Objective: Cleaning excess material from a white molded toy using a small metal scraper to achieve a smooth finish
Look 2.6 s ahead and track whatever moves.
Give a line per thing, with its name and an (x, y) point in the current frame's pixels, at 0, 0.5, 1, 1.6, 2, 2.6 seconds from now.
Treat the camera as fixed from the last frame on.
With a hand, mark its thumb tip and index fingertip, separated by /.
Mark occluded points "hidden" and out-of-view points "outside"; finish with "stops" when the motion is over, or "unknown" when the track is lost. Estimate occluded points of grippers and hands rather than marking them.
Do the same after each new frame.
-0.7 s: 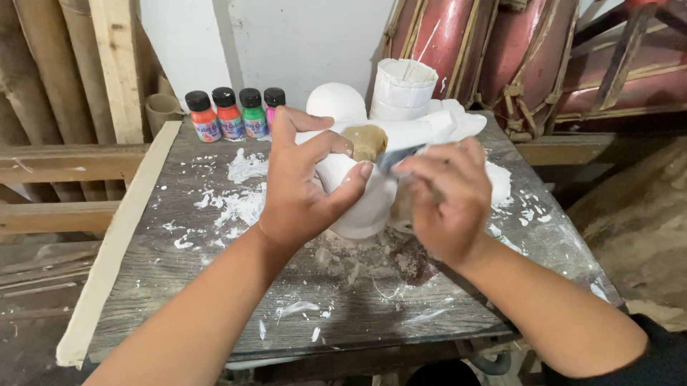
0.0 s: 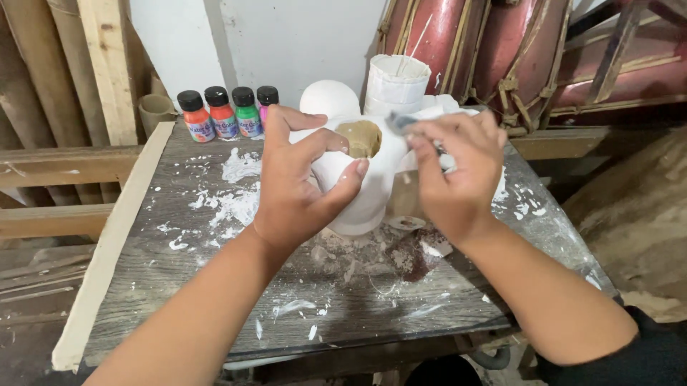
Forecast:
small metal scraper: (410, 128) (400, 135) (388, 148) (384, 146) (419, 111) (397, 131)
left hand: (360, 163)/(340, 153) (365, 167)/(349, 149) (365, 166)/(351, 147) stops
right hand: (416, 131)/(406, 136) (407, 140)/(395, 136) (396, 153)/(384, 157) (389, 152)/(382, 152) (413, 127)/(407, 118) (403, 140)/(394, 138)

